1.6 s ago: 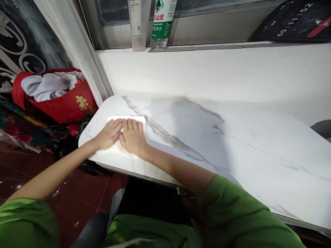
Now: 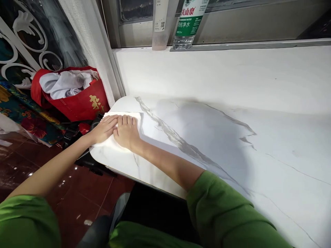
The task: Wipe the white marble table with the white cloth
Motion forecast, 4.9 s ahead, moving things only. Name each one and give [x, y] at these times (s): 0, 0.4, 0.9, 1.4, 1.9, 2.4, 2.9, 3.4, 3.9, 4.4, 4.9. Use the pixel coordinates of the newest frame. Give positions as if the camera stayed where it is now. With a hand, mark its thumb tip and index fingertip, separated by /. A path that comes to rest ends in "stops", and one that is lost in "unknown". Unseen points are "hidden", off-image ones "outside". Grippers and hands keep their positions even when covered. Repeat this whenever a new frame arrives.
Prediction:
white cloth: [118, 131] [138, 104] [140, 113] [155, 159] [168, 109] [177, 117] [205, 176] [203, 119] [207, 118] [249, 187] [241, 137]
left hand: [116, 127]/[123, 120] [135, 101]/[141, 98] [138, 110]/[143, 105] [153, 157]/[162, 143] [167, 105]/[172, 101] [176, 115]/[180, 108] [205, 173]/[210, 158] [203, 115]/[210, 109] [208, 115]/[211, 108] [253, 187]/[252, 167] [245, 131]/[248, 120]
right hand: [116, 128]/[120, 116] [137, 100]/[138, 96] [140, 110]/[141, 101] [155, 159]/[155, 139] [171, 106]/[168, 99] [180, 116]/[177, 106] [210, 176]/[203, 152] [208, 116]/[202, 105] [212, 116]/[207, 105] [261, 189]/[246, 160] [252, 130]/[239, 117]

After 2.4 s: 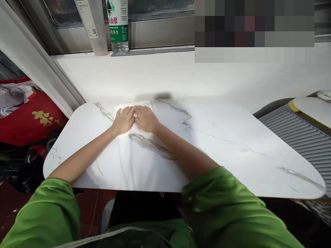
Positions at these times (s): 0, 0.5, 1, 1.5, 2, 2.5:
white cloth: [134, 118] [159, 166] [155, 115] [157, 114] [189, 163] [181, 124]
left hand: [133, 117]/[135, 110] [158, 164]/[161, 149] [153, 112]/[157, 106] [156, 111]/[159, 105] [190, 163]/[189, 147] [181, 119]/[183, 110]
right hand: [136, 117]/[133, 108] [162, 164]/[155, 145] [157, 113]/[152, 104] [160, 112]/[155, 103] [194, 162]/[183, 143] [185, 118]/[177, 109]

